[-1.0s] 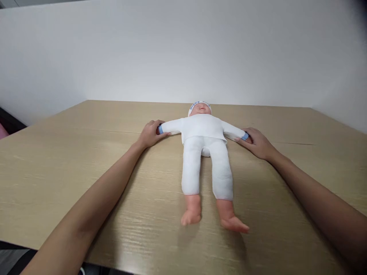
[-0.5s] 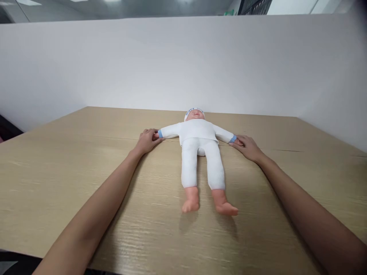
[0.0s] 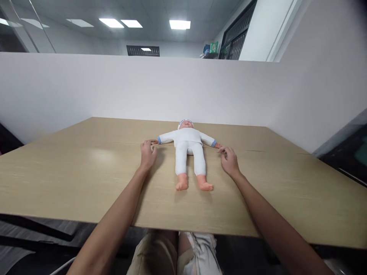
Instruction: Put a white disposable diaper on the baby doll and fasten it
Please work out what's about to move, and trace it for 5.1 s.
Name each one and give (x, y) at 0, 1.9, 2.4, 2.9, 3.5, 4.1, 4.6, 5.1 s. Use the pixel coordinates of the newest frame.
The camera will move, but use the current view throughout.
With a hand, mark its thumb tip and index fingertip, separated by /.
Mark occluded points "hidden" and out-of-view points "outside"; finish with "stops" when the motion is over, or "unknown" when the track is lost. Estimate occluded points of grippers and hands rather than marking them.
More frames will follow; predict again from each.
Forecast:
baby doll in white clothes: (189, 142) (189, 142) (189, 142) (189, 142) (189, 142) (188, 135) stops
white disposable diaper: (202, 254) outside (204, 260) (194, 236) (188, 232) (187, 201) (188, 180) (188, 162)
left hand: (155, 147)/(159, 144) outside unknown
right hand: (223, 155)/(219, 153) outside unknown

